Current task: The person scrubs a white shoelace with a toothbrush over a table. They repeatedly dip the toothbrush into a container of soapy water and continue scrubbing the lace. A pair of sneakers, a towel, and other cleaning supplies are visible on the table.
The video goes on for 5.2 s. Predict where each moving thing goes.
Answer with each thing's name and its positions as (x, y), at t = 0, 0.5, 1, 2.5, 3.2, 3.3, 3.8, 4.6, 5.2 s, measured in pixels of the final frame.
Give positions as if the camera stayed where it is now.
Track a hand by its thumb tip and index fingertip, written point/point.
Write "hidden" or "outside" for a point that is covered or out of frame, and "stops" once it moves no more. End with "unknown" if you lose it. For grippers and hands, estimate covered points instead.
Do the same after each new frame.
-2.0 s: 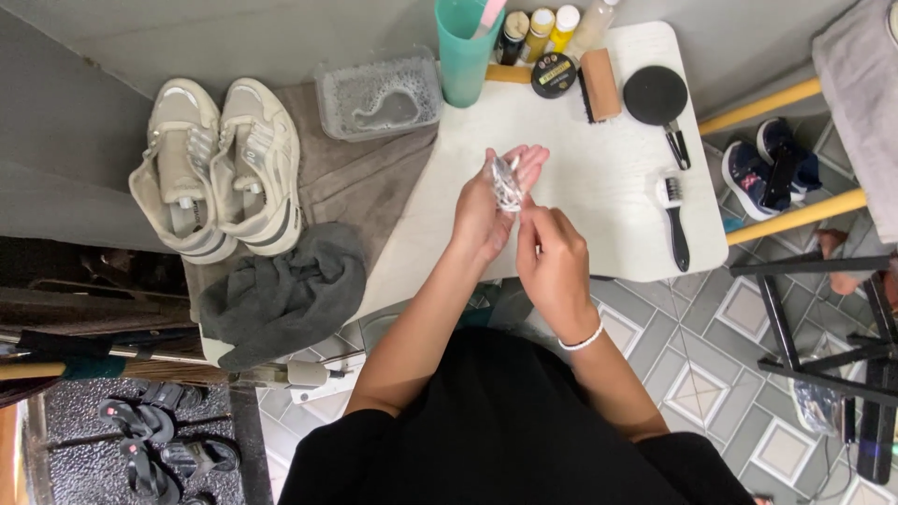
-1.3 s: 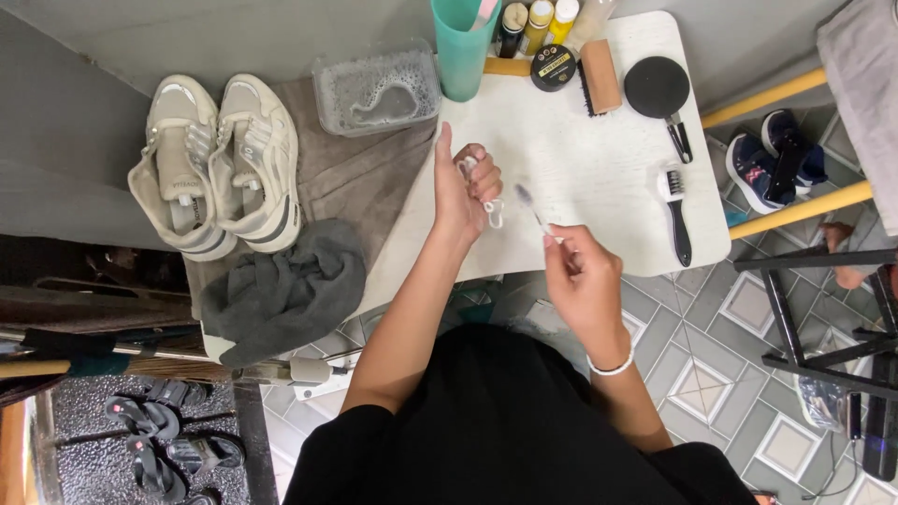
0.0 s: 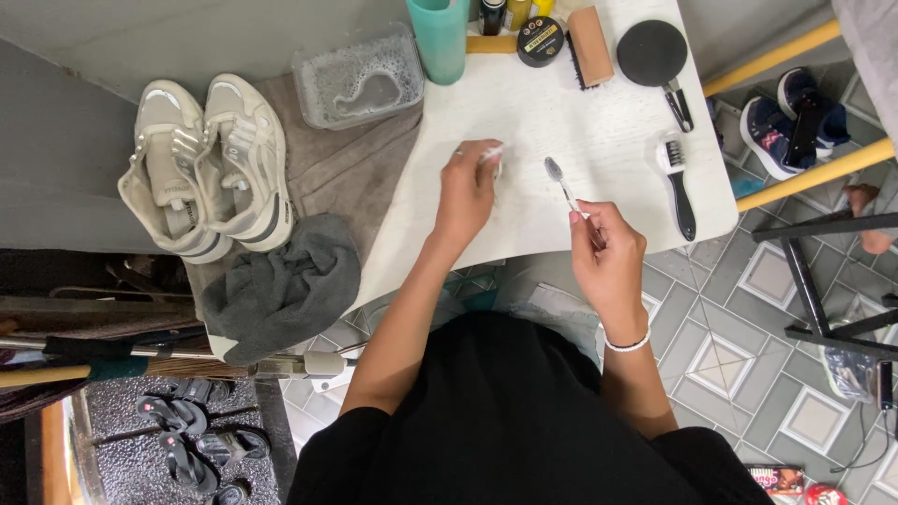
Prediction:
white shoelace: (492, 157) (480, 150) (468, 162) (488, 197) (474, 172) (478, 170) (477, 164) (472, 161) (471, 168)
white toothbrush with gray bristles: (574, 205) (568, 204) (566, 204) (408, 92) (506, 180) (506, 189) (501, 194) (502, 180) (508, 207)
left hand: (496, 155)/(499, 147) (459, 125)/(491, 132) (481, 146)/(484, 170) (494, 169)/(498, 182) (466, 137)/(479, 141) (471, 134)/(486, 135) (464, 128)/(479, 137) (455, 109)/(466, 124) (439, 115)/(443, 146)
right hand: (581, 217)/(576, 210) (574, 215)/(569, 211) (570, 215)/(566, 206) (422, 91)/(423, 107) (509, 184)/(500, 172) (510, 192)/(500, 181) (507, 197)/(503, 200) (506, 190)/(502, 189) (512, 212)/(505, 216)

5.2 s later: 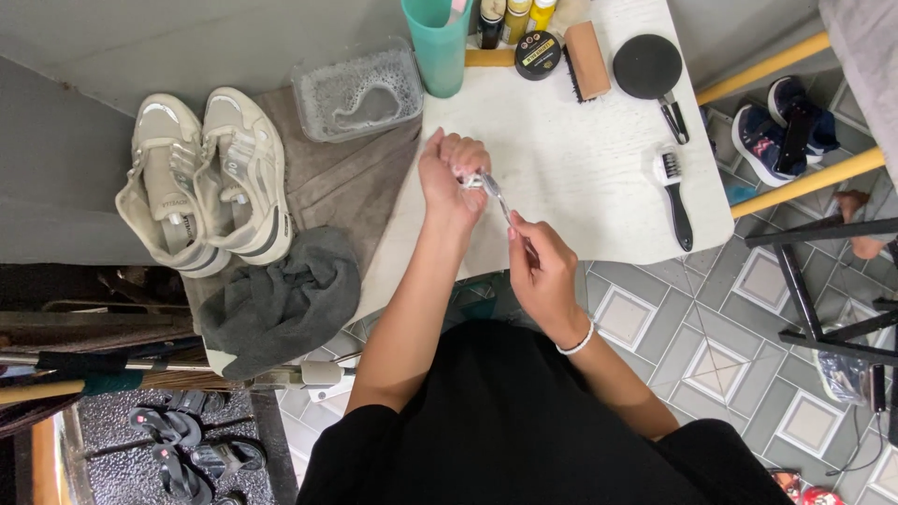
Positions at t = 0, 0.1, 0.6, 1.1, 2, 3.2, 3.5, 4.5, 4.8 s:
white toothbrush with gray bristles: (509, 222) (507, 216) (517, 231) (512, 222) (517, 210) (505, 214) (502, 208) (512, 203) (502, 223)
left hand: (440, 128)/(444, 159) (455, 131)/(458, 160) (449, 120)/(468, 143) (461, 128)/(472, 160) (485, 137)/(492, 148) (464, 137)/(484, 130) (467, 137)/(487, 132) (463, 132)/(480, 130) (444, 126)/(462, 123)
right hand: (514, 226)/(506, 230) (513, 222)/(507, 229) (524, 240)/(515, 242) (516, 230)/(510, 235) (527, 224)/(518, 205) (512, 229)/(504, 236) (508, 224)/(501, 233) (521, 212)/(513, 222) (514, 235)/(507, 244)

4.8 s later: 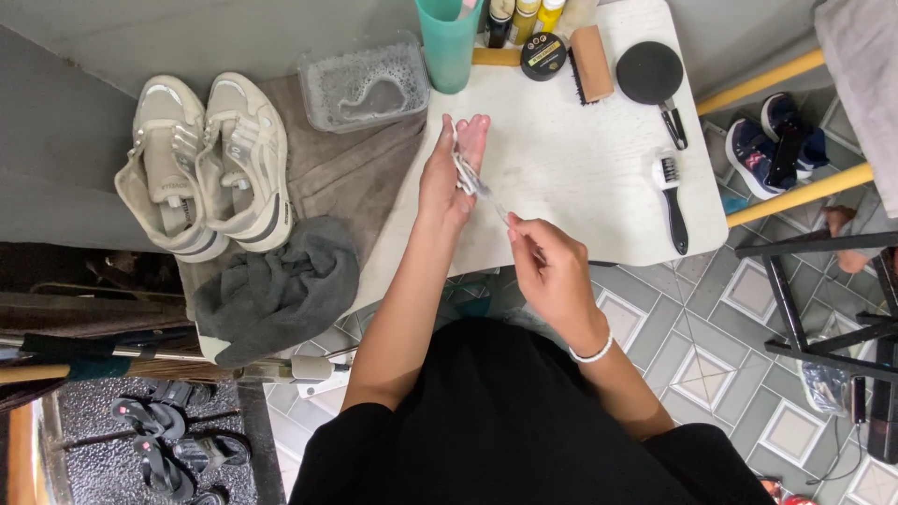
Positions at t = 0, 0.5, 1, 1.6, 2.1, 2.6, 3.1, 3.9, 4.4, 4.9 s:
white shoelace: (464, 171) (470, 166) (477, 160) (475, 167) (477, 167) (477, 170) (486, 168) (473, 163) (491, 167) (483, 161)
white toothbrush with gray bristles: (504, 217) (507, 208) (500, 207) (510, 196) (518, 187) (500, 191) (510, 189) (500, 212) (510, 190) (508, 193)
left hand: (447, 121)/(465, 120) (456, 128)/(470, 118) (467, 122)/(488, 114) (469, 126)/(483, 115) (461, 113)/(485, 110) (469, 107)/(494, 100) (475, 113)/(499, 110) (461, 114)/(484, 104) (483, 115)/(511, 110) (469, 119)/(500, 109)
right hand: (515, 230)/(508, 239) (515, 221)/(505, 229) (504, 220)/(494, 233) (519, 216)/(509, 227) (530, 199)/(519, 208) (505, 210)/(494, 219) (512, 202)/(501, 209) (504, 229)/(493, 232) (510, 209)/(499, 205) (513, 205)/(501, 207)

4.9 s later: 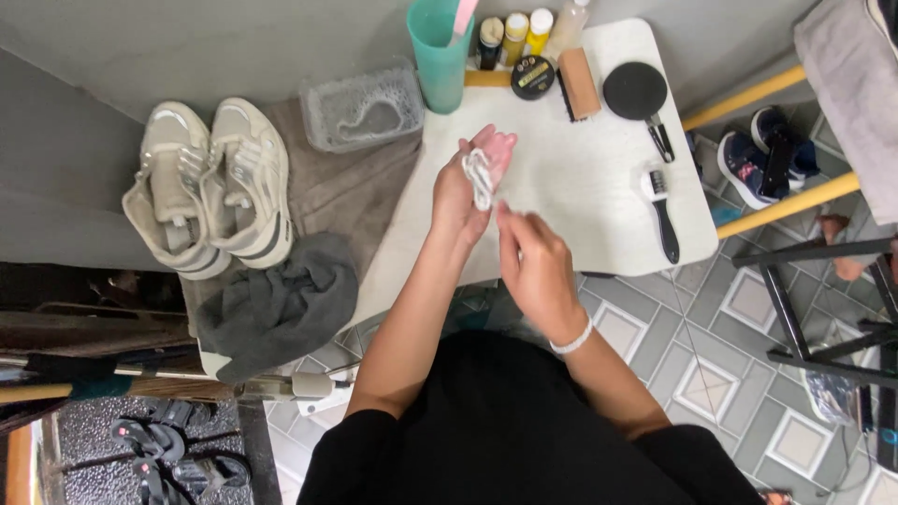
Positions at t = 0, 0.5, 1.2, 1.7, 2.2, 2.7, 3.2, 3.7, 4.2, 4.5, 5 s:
white shoelace: (478, 178) (464, 173) (471, 176) (462, 181) (468, 187) (459, 187) (466, 187) (466, 186) (464, 175) (461, 174) (475, 182)
white toothbrush with gray bristles: (501, 209) (501, 224) (483, 223) (490, 224) (498, 206) (483, 226) (494, 222) (496, 217) (502, 226) (509, 218) (491, 207)
left hand: (464, 138)/(493, 129) (447, 141)/(465, 133) (449, 139)/(467, 142) (446, 133)/(471, 130) (445, 132)/(476, 133) (424, 125)/(441, 153) (443, 134)/(462, 133) (442, 138)/(447, 148) (453, 134)/(465, 152) (447, 130)/(460, 136) (459, 137)/(477, 145)
right hand: (506, 220)/(495, 223) (509, 243)/(502, 247) (490, 233)/(484, 244) (494, 236)/(486, 242) (504, 222)/(498, 226) (494, 244)/(486, 246) (498, 236)/(492, 241) (502, 230)/(498, 242) (504, 231)/(499, 240) (514, 226)/(509, 235) (494, 217)/(486, 218)

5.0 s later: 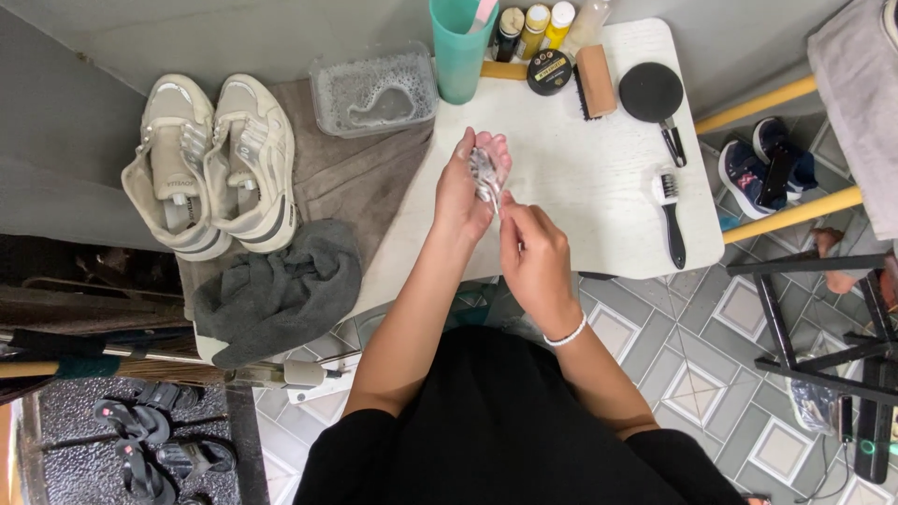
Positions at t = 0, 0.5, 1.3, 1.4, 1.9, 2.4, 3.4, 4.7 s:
white shoelace: (484, 177) (483, 183) (465, 181) (466, 184) (472, 198) (506, 168) (328, 202) (354, 227)
white toothbrush with gray bristles: (504, 202) (504, 213) (519, 221) (521, 219) (520, 212) (533, 203) (377, 229) (411, 251)
left hand: (471, 130)/(489, 139) (467, 128)/(476, 155) (460, 120)/(456, 150) (465, 118)/(467, 139) (455, 122)/(466, 169) (503, 147)/(493, 136) (291, 171)/(328, 201) (295, 193)/(361, 224)
right hand: (506, 213)/(497, 213) (508, 226)/(501, 231) (526, 232)/(520, 231) (525, 231)/(521, 229) (525, 226)/(523, 223) (531, 217)/(530, 199) (389, 236)/(389, 232) (426, 257)/(431, 261)

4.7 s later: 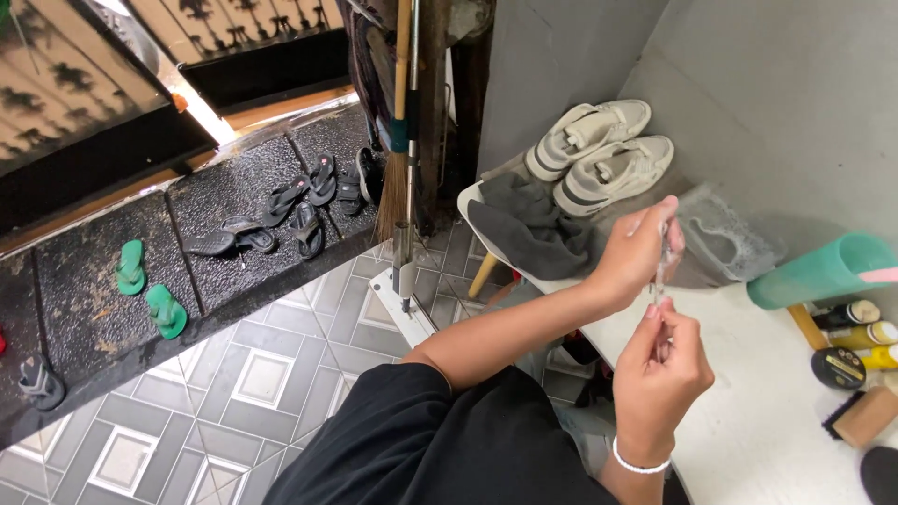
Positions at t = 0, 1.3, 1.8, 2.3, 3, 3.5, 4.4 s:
white shoelace: (662, 247) (704, 353) (695, 363) (683, 345) (690, 351) (688, 355) (684, 342)
white toothbrush with gray bristles: (658, 297) (701, 391) (715, 385) (696, 385) (702, 384) (712, 379) (692, 374)
left hand: (670, 199)/(670, 250) (739, 316)/(736, 345) (731, 333)/(716, 354) (723, 308)/(695, 318) (732, 311)/(717, 331) (734, 317)/(703, 336) (735, 306)/(737, 326)
right hand: (660, 311)/(657, 317) (695, 400)/(676, 403) (711, 387)/(696, 387) (685, 396)/(672, 397) (691, 391)/(674, 391) (713, 384)/(698, 382) (684, 383)/(670, 385)

